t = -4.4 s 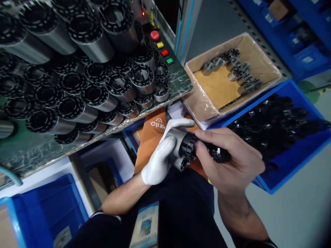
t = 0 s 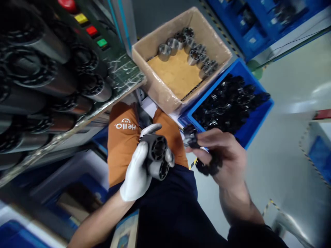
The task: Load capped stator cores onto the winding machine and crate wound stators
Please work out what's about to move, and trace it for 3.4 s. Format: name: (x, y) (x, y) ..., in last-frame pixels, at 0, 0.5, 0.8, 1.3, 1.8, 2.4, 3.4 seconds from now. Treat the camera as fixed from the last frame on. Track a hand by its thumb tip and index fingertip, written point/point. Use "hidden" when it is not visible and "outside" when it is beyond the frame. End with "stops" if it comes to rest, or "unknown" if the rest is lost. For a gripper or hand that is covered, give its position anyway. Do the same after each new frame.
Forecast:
steel stator core: (154, 147) (137, 152) (134, 152) (135, 155) (134, 164) (134, 166) (129, 141)
steel stator core: (159, 169) (143, 175) (140, 176) (139, 177) hidden hidden (137, 163)
black plastic end caps: (203, 152) (160, 168) (156, 166) (156, 166) (155, 175) (158, 179) hidden
left hand: (142, 139)/(159, 129) (130, 149)/(145, 137) (131, 151)/(145, 137) (131, 153)/(146, 140) (163, 192)/(145, 143) (156, 208)/(146, 150) (103, 133)/(136, 129)
right hand: (191, 152)/(198, 144) (150, 168)/(146, 162) (147, 166)/(148, 157) (143, 168)/(147, 167) (143, 182)/(146, 167) (151, 182)/(147, 169) unknown

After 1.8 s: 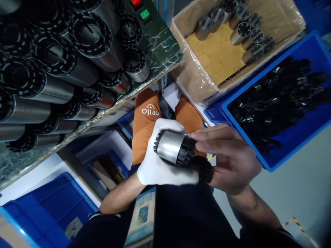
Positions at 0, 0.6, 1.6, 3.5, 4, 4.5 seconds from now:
steel stator core: (171, 147) (172, 149) (168, 122) outside outside outside
steel stator core: hidden hidden (173, 146) outside hidden hidden
left hand: (198, 180)/(180, 128) (194, 194)/(181, 135) (146, 111)/(172, 112) unknown
right hand: (181, 166)/(191, 152) (190, 168)/(189, 154) unknown

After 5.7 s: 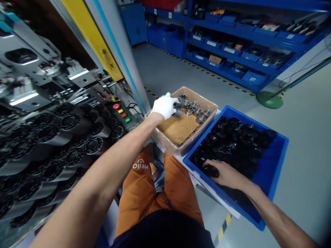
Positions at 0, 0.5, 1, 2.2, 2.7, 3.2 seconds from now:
steel stator core: (177, 110) (168, 184) (150, 190) (134, 196) (130, 184) (138, 177)
steel stator core: (178, 103) (156, 204) (138, 216) (116, 230) (122, 217) (126, 209)
handful of black plastic end caps: (211, 170) (205, 176) (195, 188) (136, 216) (141, 218) (139, 217)
left hand: (179, 110)/(180, 105) (154, 176)/(172, 181) (136, 188)/(153, 184) (119, 200)/(139, 189) (119, 185)/(133, 176) (113, 173)/(135, 175)

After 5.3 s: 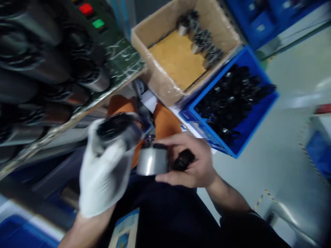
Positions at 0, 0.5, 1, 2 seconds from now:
steel stator core: (153, 161) hidden hidden (148, 168)
handful of black plastic end caps: (183, 160) (213, 123) (224, 103) (164, 150)
right hand: (150, 180)/(156, 145) (193, 117)/(195, 116) (216, 100)/(215, 98) (159, 139)/(151, 137)

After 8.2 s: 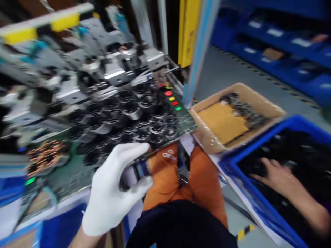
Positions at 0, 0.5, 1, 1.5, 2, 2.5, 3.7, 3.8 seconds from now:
steel stator core: (227, 100) (227, 100) (233, 97) (253, 102) (195, 181) (207, 188) (199, 188) (196, 188)
steel stator core: (233, 97) (233, 97) (238, 95) (247, 91) (191, 198) (209, 215) (198, 211) (198, 216)
handful of black plastic end caps: hidden hidden hidden (261, 174) (291, 174) (229, 228) (224, 229) (220, 227)
left hand: (142, 171)/(145, 150) (248, 100)/(241, 93) (232, 104)/(232, 98) (250, 103)/(257, 95) (196, 177)/(201, 168) (194, 176)/(210, 176) (197, 187)/(210, 181) (204, 196)/(210, 184)
right hand: (253, 172)/(256, 165) (259, 173)/(258, 164) (260, 176)/(255, 162) (252, 170)/(253, 163) (278, 169)/(276, 162) (211, 212)/(223, 201) (207, 207)/(215, 197) (202, 209)/(206, 196)

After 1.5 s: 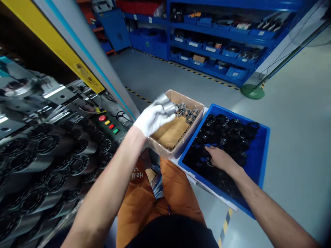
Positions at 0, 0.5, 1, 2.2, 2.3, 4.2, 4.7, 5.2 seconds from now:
steel stator core: (169, 109) (138, 205) (136, 213) (125, 219) (122, 222) hidden (156, 198) (144, 207)
steel stator core: (162, 101) (133, 229) (134, 247) outside outside (139, 227) (161, 218) (146, 230)
handful of black plastic end caps: (209, 158) (218, 152) outside outside outside (158, 243) (221, 182) (224, 184)
left hand: (165, 111)/(171, 102) (132, 203)/(146, 186) (117, 209)/(142, 196) (118, 222)/(139, 203) (120, 232)/(140, 207) unknown
right hand: (203, 158)/(203, 151) (210, 152)/(209, 147) (131, 244)/(121, 235) (134, 237)/(124, 230) (131, 242)/(118, 233) (133, 241)/(139, 208) (213, 180)/(201, 176) (213, 185)/(213, 173)

